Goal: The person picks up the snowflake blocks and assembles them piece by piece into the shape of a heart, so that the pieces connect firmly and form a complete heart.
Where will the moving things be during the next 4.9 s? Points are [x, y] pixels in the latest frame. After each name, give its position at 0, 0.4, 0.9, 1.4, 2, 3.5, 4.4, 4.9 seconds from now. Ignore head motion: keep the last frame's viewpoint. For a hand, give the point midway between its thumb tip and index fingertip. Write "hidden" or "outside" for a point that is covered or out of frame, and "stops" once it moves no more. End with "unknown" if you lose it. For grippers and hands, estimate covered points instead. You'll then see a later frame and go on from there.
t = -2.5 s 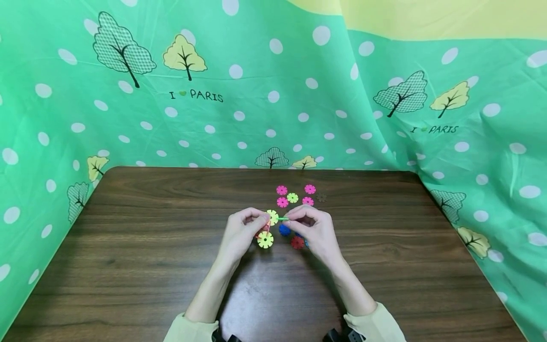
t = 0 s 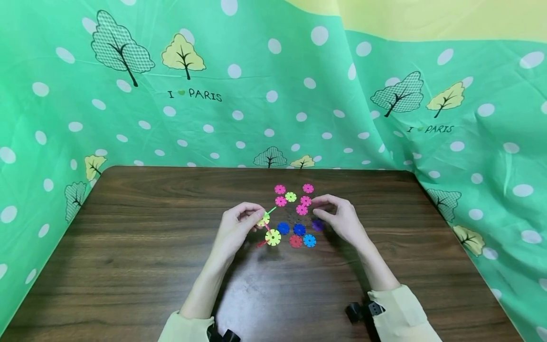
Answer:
purple snowflake block: [317, 224] [317, 224] [317, 224] [317, 224] [319, 223] [288, 210] [287, 213] [287, 216]
right hand: [322, 207] [321, 220] [325, 225] [327, 225] [328, 224] [297, 208] [295, 211] [295, 214]

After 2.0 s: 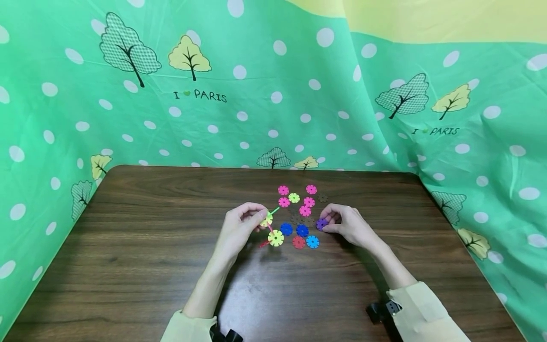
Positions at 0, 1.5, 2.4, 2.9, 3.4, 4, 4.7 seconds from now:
green snowflake block: [274, 211] [279, 215] [279, 217] stops
purple snowflake block: [322, 224] [292, 211] [291, 214] [290, 217] [288, 219] [293, 214] [293, 217]
right hand: [331, 225] [301, 209] [299, 212] [299, 215] [298, 217] [302, 211] [301, 216]

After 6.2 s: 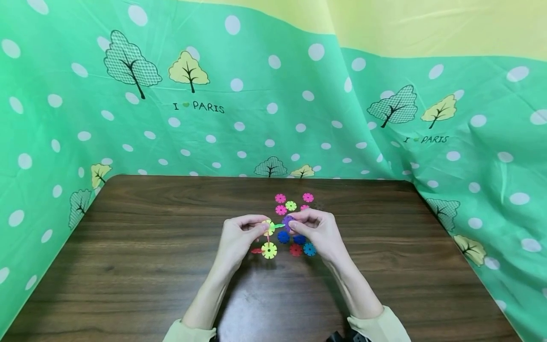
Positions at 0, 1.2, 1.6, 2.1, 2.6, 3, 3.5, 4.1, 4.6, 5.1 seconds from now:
assembled snowflake block chain: [269, 239] [263, 226] [262, 229] [265, 229] [275, 249] [274, 255] [265, 246] [259, 242] stops
green snowflake block: [278, 225] [276, 225] [275, 228] [276, 226] [278, 232] [274, 237] [263, 228] [256, 225] stops
purple snowflake block: [289, 222] [288, 223] [287, 225] [285, 222] [284, 224] [281, 229] [271, 221] [263, 216] stops
left hand: [277, 224] [286, 225] [285, 228] [287, 228] [287, 228] [286, 230] [275, 222] [268, 217] stops
right hand: [298, 221] [297, 224] [296, 226] [295, 223] [295, 221] [290, 224] [309, 213] [328, 213] [313, 215] [308, 219]

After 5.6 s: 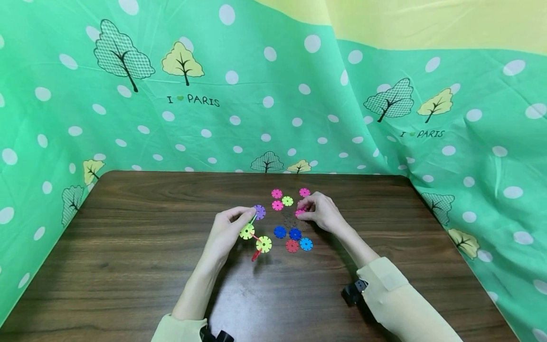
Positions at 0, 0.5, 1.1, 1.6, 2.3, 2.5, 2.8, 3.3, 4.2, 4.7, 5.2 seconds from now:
assembled snowflake block chain: [256, 237] [255, 238] [257, 240] [260, 242] [261, 245] [261, 245] [261, 246] [260, 247] [258, 249] [261, 248] [261, 244]
green snowflake block: [253, 220] [254, 220] [254, 221] [258, 223] [260, 226] [261, 227] [261, 227] [262, 229] [261, 231] [262, 230] [258, 226]
purple snowflake block: [260, 212] [260, 212] [261, 213] [265, 215] [268, 218] [269, 219] [269, 220] [270, 221] [270, 224] [270, 223] [265, 218]
pink snowflake block: [299, 214] [301, 213] [299, 207] [287, 214] [280, 218] [280, 218] [280, 219] [281, 221] [279, 225] [279, 222] [275, 216]
left hand: [264, 213] [264, 213] [265, 214] [270, 217] [272, 218] [273, 219] [273, 220] [275, 223] [276, 223] [277, 223] [270, 218]
right hand: [306, 215] [308, 212] [307, 206] [297, 215] [290, 218] [290, 219] [291, 219] [289, 223] [287, 225] [287, 224] [294, 215]

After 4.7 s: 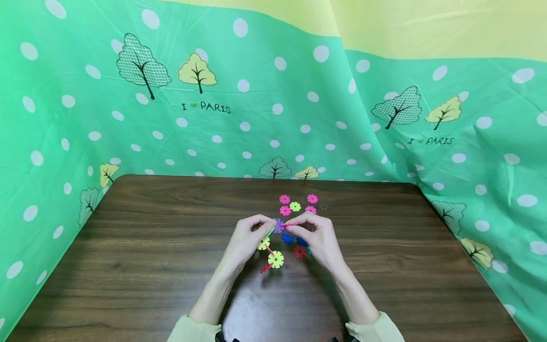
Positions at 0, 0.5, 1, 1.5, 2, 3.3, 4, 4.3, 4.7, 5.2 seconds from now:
assembled snowflake block chain: [269, 251] [268, 247] [271, 241] [276, 231] [270, 227] [272, 232] [275, 236] [276, 238] [274, 236] [272, 234]
green snowflake block: [270, 233] [266, 229] [264, 226] [263, 222] [257, 219] [260, 221] [264, 224] stops
purple snowflake block: [278, 226] [273, 221] [267, 217] [261, 213] [255, 209] [260, 212] [264, 214] [266, 216] stops
pink snowflake block: [287, 225] [283, 220] [275, 212] [265, 204] [259, 200] [265, 203] [270, 207] [274, 208] [279, 210] [278, 211]
brown snowflake block: hidden hidden hidden [308, 229] [308, 229] [309, 229] [304, 214] [294, 206] [287, 203] [286, 205]
left hand: [284, 227] [278, 222] [274, 219] [267, 217] [262, 213] [265, 215] [270, 218] [272, 219] stops
right hand: [295, 228] [302, 219] [312, 218] [321, 219] [323, 224] [319, 231] [314, 211] [305, 205] [298, 201] [297, 204]

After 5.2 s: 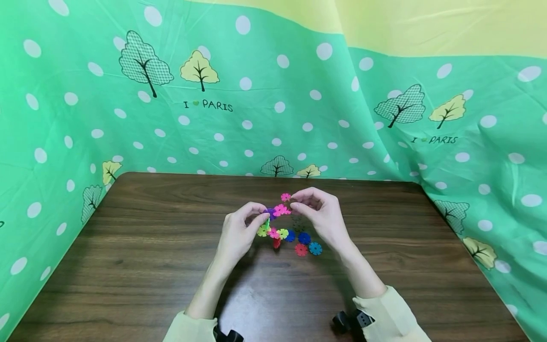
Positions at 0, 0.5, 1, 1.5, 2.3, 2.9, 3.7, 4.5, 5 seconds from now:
assembled snowflake block chain: [273, 233] [270, 237] [274, 241] [276, 246] [272, 253] [273, 251] [265, 246] stops
green snowflake block: [268, 223] [264, 227] [267, 228] [267, 231] [262, 240] [261, 240] [253, 236] stops
purple snowflake block: [271, 214] [268, 217] [271, 217] [270, 222] [266, 230] [263, 230] [254, 226] stops
pink snowflake block: [279, 210] [276, 212] [277, 211] [274, 214] [269, 221] [265, 219] [257, 215] stops
brown snowflake block: [288, 203] [286, 205] [283, 203] [279, 205] [276, 212] [271, 211] [263, 206] stops
right hand: [299, 203] [296, 208] [294, 203] [292, 202] [289, 208] [294, 208] [312, 228] [311, 239] [313, 237]

